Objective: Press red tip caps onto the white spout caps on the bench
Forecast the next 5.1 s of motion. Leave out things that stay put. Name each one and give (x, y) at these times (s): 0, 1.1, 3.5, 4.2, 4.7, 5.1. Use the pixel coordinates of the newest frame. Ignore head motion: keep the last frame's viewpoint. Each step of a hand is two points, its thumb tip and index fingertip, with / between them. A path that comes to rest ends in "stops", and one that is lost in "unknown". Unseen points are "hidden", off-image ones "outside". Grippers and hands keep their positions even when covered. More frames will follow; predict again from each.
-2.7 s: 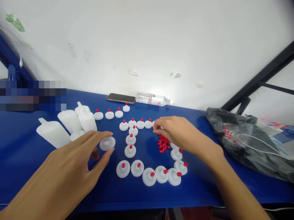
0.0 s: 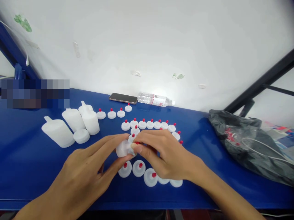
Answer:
white spout cap: (123, 149) (119, 151) (111, 120) stops
white spout cap: (81, 134) (81, 134) (109, 153) (114, 147) (119, 152) (117, 149)
red tip cap: (137, 144) (130, 148) (111, 115) stops
left hand: (127, 153)/(129, 136) (124, 151)/(126, 140) (103, 148)/(106, 147) (115, 147)/(117, 140) (120, 153)/(124, 143) (121, 153)/(122, 138)
right hand: (131, 145)/(137, 157) (130, 148)/(136, 154) (164, 137)/(163, 140) (157, 131)/(154, 133) (129, 148)/(129, 150) (128, 145)/(129, 147)

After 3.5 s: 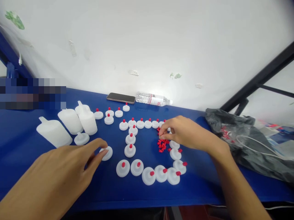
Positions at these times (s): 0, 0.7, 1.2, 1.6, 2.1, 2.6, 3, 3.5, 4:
white spout cap: (107, 153) (111, 146) (117, 151) (115, 149) (115, 152) (117, 155) (114, 153) (108, 144) (99, 122)
red tip cap: hidden hidden (128, 145) (127, 143) (131, 145) (131, 149) (129, 147) (109, 140) (99, 117)
left hand: (100, 148)/(104, 147) (113, 147)/(115, 139) (118, 152)/(122, 143) (119, 152)/(120, 138) (121, 154)/(124, 138) (120, 157)/(129, 144) (122, 155)/(129, 145) (112, 142)/(113, 138) (101, 140)/(107, 138)
right hand: (162, 136)/(161, 139) (155, 130)/(152, 132) (127, 147)/(126, 149) (126, 144)/(126, 147) (139, 140)/(136, 152) (143, 141)/(134, 154) (142, 141)/(134, 154) (143, 130)/(145, 136) (142, 134)/(147, 142)

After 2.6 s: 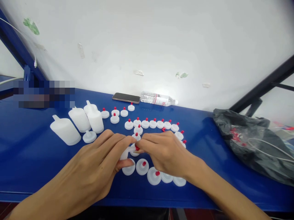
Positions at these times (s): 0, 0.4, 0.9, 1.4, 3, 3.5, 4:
white spout cap: (124, 153) (122, 152) (114, 143) (107, 121) stops
white spout cap: (90, 136) (90, 136) hidden hidden (105, 148) (120, 144) (128, 146)
red tip cap: (137, 148) (136, 146) (116, 139) (107, 116) stops
red tip cap: hidden hidden hidden hidden hidden (146, 140) (142, 147)
left hand: (127, 155)/(135, 143) (128, 154)/(135, 144) (118, 141)/(118, 137) (107, 139)/(113, 137) (107, 146)/(109, 138) (125, 146)/(130, 133) (127, 155)/(140, 140)
right hand: (148, 140)/(139, 153) (147, 141)/(140, 153) (148, 130)/(151, 136) (147, 133)/(152, 142) (156, 138)/(157, 143) (144, 142)/(143, 143) (138, 151)/(137, 141)

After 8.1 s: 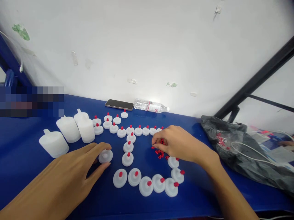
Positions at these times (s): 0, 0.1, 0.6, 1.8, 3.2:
white spout cap: (106, 156) (107, 157) (109, 157) (117, 157) (106, 148)
red tip cap: hidden hidden hidden (131, 150) (116, 146)
left hand: (107, 155)/(108, 148) (109, 157)/(110, 151) (114, 158)/(112, 148) (123, 165)/(122, 141) (115, 149)/(113, 140)
right hand: (157, 145)/(155, 150) (157, 146)/(155, 150) (150, 142)/(148, 147) (124, 154)/(129, 154) (133, 146)/(134, 144)

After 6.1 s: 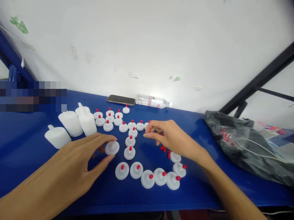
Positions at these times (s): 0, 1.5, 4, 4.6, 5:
red tip cap: hidden (136, 142) (103, 128) stops
right hand: (143, 137)/(147, 139) (133, 142)/(129, 148) (145, 130)/(140, 131) (161, 151)/(161, 149) (165, 143)/(162, 148)

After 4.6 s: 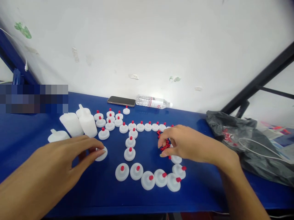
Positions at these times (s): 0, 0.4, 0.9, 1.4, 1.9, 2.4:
white spout cap: (101, 153) (102, 154) (115, 150) (116, 152) (118, 155) (120, 155)
left hand: (102, 146)/(101, 150) (103, 150)/(104, 146) (120, 153)/(124, 140) (119, 154)/(125, 142) (121, 159)/(127, 143) (125, 160)/(125, 144)
right hand: (162, 152)/(162, 150) (166, 144)/(163, 148) (135, 148)/(136, 149) (131, 152)/(131, 152) (130, 152)/(130, 152) (133, 149)/(131, 155)

